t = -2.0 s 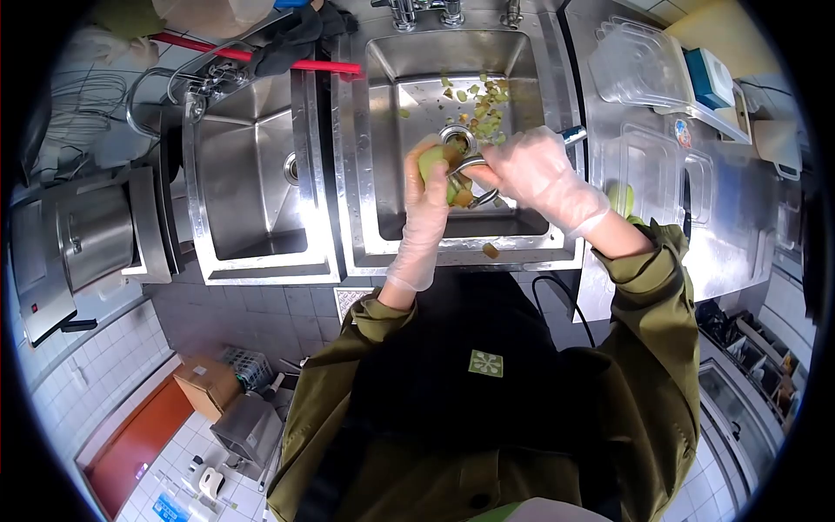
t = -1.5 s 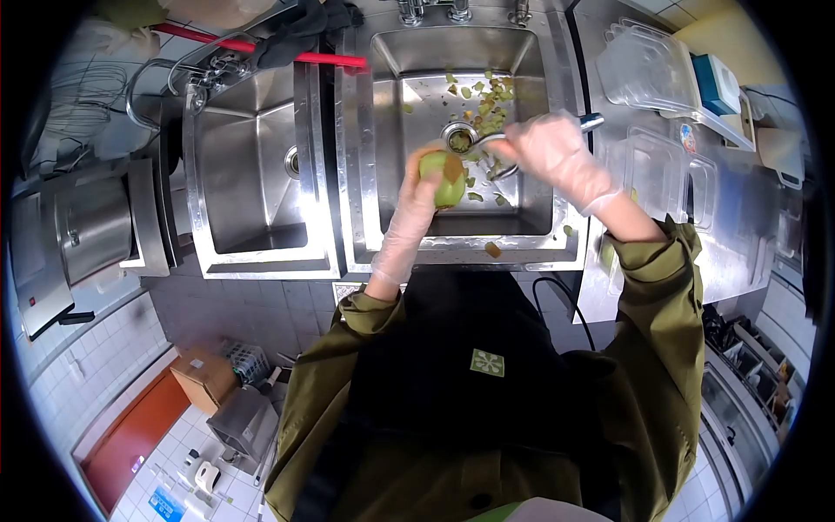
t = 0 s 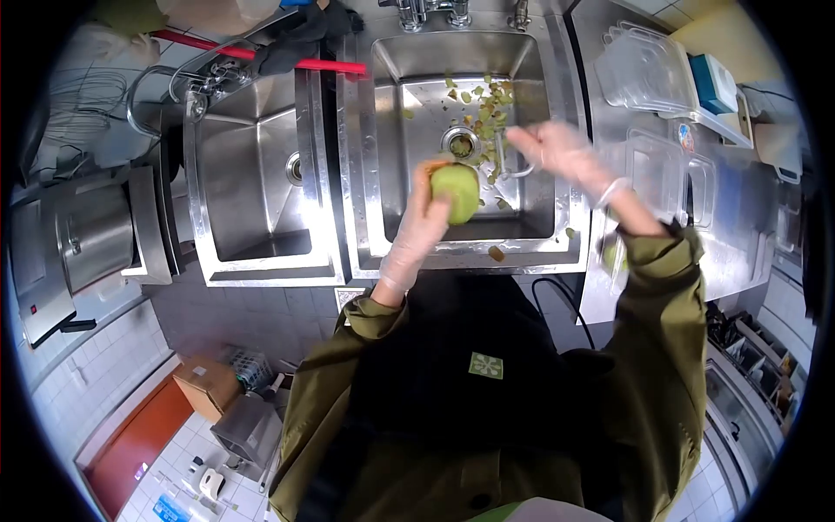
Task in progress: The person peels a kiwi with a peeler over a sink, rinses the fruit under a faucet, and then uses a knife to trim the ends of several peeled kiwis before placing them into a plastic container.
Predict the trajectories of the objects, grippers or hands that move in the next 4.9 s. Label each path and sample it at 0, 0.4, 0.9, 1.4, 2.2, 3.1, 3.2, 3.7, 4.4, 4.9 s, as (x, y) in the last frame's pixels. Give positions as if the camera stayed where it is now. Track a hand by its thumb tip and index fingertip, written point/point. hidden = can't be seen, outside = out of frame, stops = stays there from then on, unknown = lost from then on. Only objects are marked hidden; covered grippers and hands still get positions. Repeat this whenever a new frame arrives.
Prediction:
partly peeled kiwi: (455, 192) (466, 172) (461, 172) (446, 171) (465, 200) (456, 182) (457, 180) (449, 181) (450, 181) (462, 171)
metal Y-shaped peeler: (538, 151) (509, 181) (529, 182) (520, 184) (543, 126) (526, 154) (518, 162) (540, 142) (549, 134) (504, 182)
left hand: (450, 192)/(445, 161) (444, 160)/(456, 142) (457, 156)/(450, 141) (431, 162)/(430, 144) (465, 189)/(464, 160) (454, 175)/(451, 158) (458, 174)/(455, 157) (450, 174)/(449, 156) (450, 184)/(445, 156) (437, 152)/(458, 130)
right hand: (508, 135)/(537, 156) (502, 151)/(496, 188) (497, 183)/(531, 180) (485, 173)/(520, 178) (511, 117)/(539, 130) (494, 161)/(524, 153) (487, 171)/(519, 161) (510, 143)/(538, 143) (514, 130)/(541, 134) (494, 156)/(488, 189)

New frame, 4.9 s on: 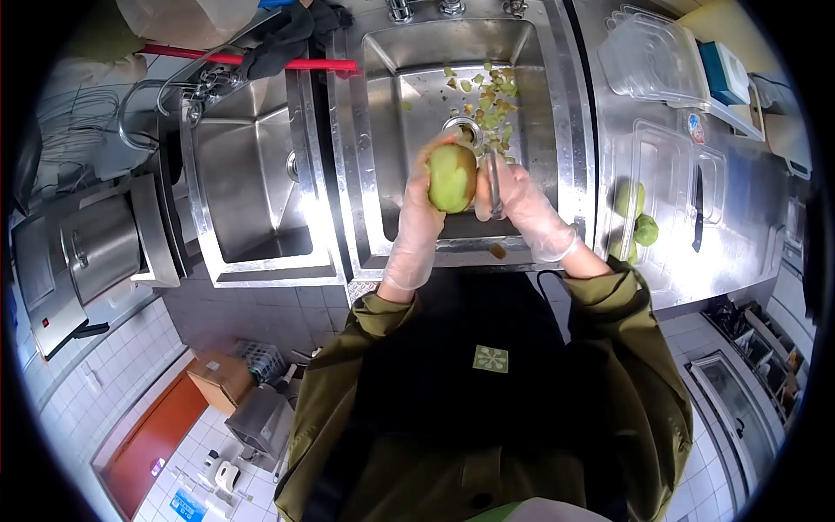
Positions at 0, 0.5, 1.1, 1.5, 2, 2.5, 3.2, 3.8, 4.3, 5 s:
partly peeled kiwi: (451, 177) (446, 169) (432, 180) (416, 181) (404, 165) (434, 172) (448, 183) (443, 183) (452, 178) (455, 197)
metal Y-shaped peeler: (497, 187) (512, 189) (506, 201) (502, 203) (534, 168) (504, 177) (516, 180) (538, 148) (516, 175) (521, 171)
left hand: (423, 161)/(447, 133) (425, 153)/(451, 144) (425, 176)/(417, 145) (407, 183)/(391, 146) (376, 160)/(400, 143) (406, 162)/(434, 147) (438, 168)/(443, 156) (436, 174)/(439, 153) (452, 171)/(449, 150) (465, 204)/(456, 167)
right hand: (486, 160)/(481, 194) (475, 177)/(502, 184) (468, 195)/(504, 192) (463, 192)/(501, 192) (491, 156)/(529, 159) (468, 188)/(507, 169) (481, 190)/(517, 175) (505, 148)/(538, 147) (482, 180)/(518, 171) (490, 178)/(520, 171)

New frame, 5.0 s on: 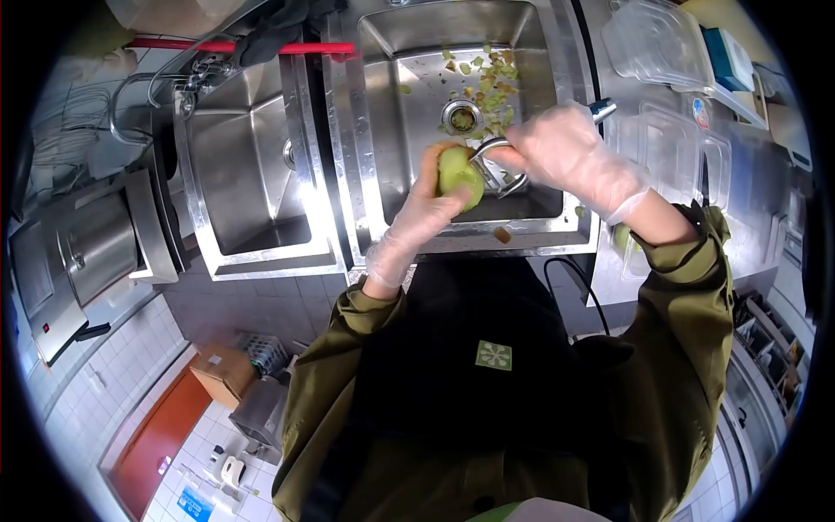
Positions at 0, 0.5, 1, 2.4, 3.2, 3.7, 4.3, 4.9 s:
partly peeled kiwi: (459, 177) (475, 198) (456, 183) (453, 164) (438, 171) (453, 166) (452, 176) (475, 194)
metal Y-shaped peeler: (528, 150) (556, 105) (526, 157) (522, 179) (536, 134) (521, 144) (535, 129) (543, 114)
left hand: (470, 185)/(459, 147) (482, 201)/(473, 164) (469, 192)/(449, 155) (446, 148)/(442, 131) (425, 157)/(436, 136) (448, 155)/(452, 137) (448, 166)/(454, 147) (475, 187)/(474, 162)
right hand: (496, 157)/(527, 150) (515, 124)/(543, 107) (489, 166)/(522, 155) (483, 180)/(518, 173) (500, 131)/(533, 128) (486, 156)/(520, 142) (498, 130)/(532, 128) (506, 125)/(531, 119)

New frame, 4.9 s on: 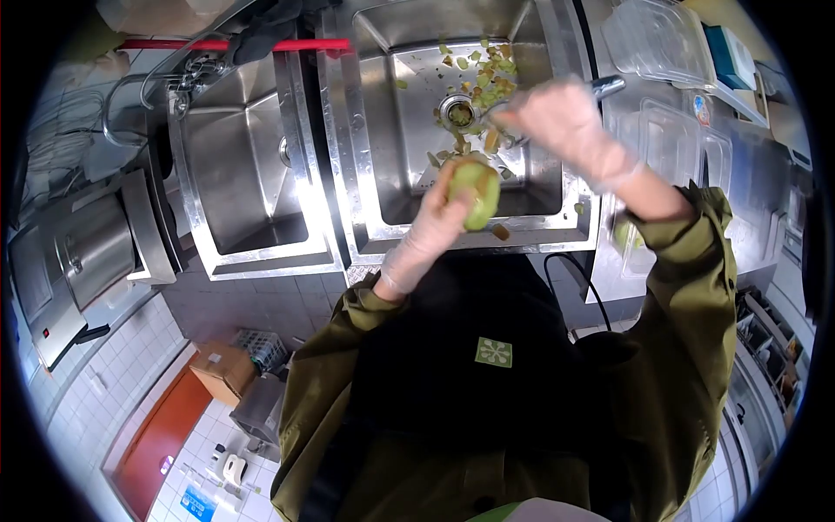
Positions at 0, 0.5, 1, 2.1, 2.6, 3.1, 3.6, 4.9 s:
partly peeled kiwi: (474, 193) (465, 178) (465, 195) (459, 176) (463, 187) (451, 201) (397, 195) (441, 155)
metal Y-shaped peeler: (543, 111) (523, 150) (539, 109) (499, 206) (541, 156) (563, 103) (529, 152) (610, 210)
left hand: (473, 187)/(472, 160) (462, 183)/(463, 150) (469, 200)/(467, 163) (445, 175)/(458, 134) (480, 195)/(462, 153) (460, 224)/(450, 168) (356, 182)/(427, 171) (425, 151)/(451, 145)
right hand: (505, 122)/(530, 116) (484, 162)/(520, 149) (504, 108)/(540, 112) (485, 188)/(479, 212) (502, 167)/(540, 148) (527, 95)/(548, 88) (517, 158)/(513, 141) (616, 195)/(599, 190)

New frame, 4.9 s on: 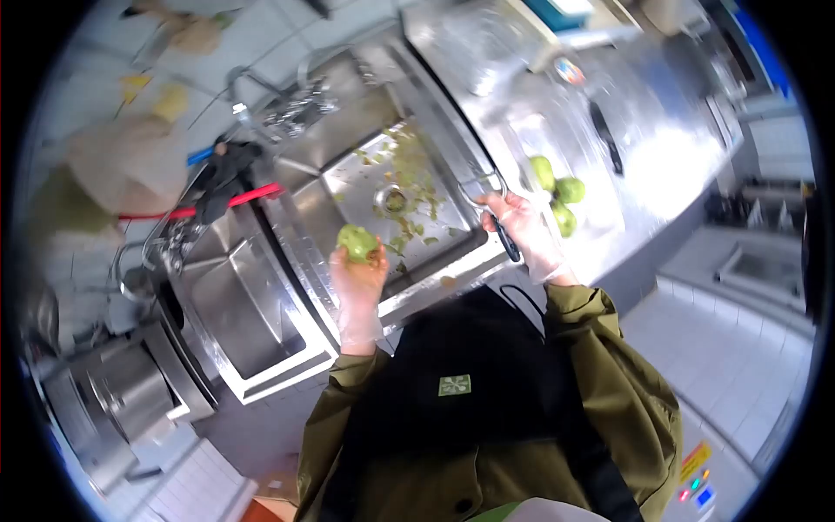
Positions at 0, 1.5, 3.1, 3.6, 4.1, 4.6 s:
partly peeled kiwi: (356, 244) (320, 303) hidden (326, 291) (324, 291) (331, 263)
metal Y-shaped peeler: (494, 215) (325, 151) hidden hidden hidden hidden
left hand: (342, 246)/(361, 234) (307, 308)/(320, 291) unknown
right hand: (489, 202)/(479, 206) (317, 160)/(330, 152) unknown

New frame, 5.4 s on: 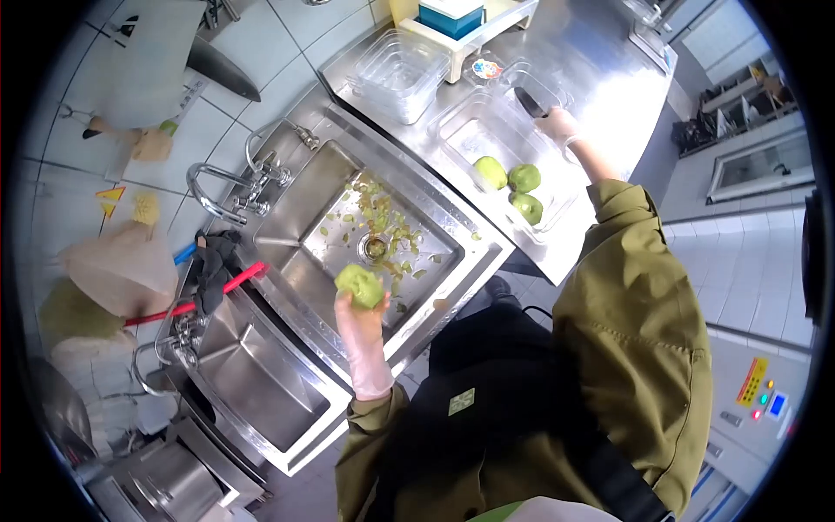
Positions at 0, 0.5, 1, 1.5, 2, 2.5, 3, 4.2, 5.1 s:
partly peeled kiwi: (360, 287) (536, 169) (595, 160) (512, 190) (401, 232) (397, 228) (405, 220) (363, 260) (378, 238)
black-handled kitchen knife: (539, 112) (592, 147) (587, 123) (520, 164) (402, 227) (404, 233) (420, 233) (381, 218) (380, 206)
left hand: (344, 288)/(356, 272) (524, 171)/(526, 156) (601, 163)/(581, 140) (503, 192)/(492, 182) (368, 231)/(398, 219) (364, 227)/(393, 221) (375, 225)/(407, 222) (326, 264)/(354, 240) (337, 233)/(360, 222)
right hand: (541, 118)/(545, 114) (611, 172)/(600, 161) (607, 150)/(589, 138) (574, 188)/(562, 170) (456, 214)/(451, 208) (455, 212)/(442, 201) (474, 206)/(456, 193) (421, 229)/(430, 250) (422, 225)/(431, 242)

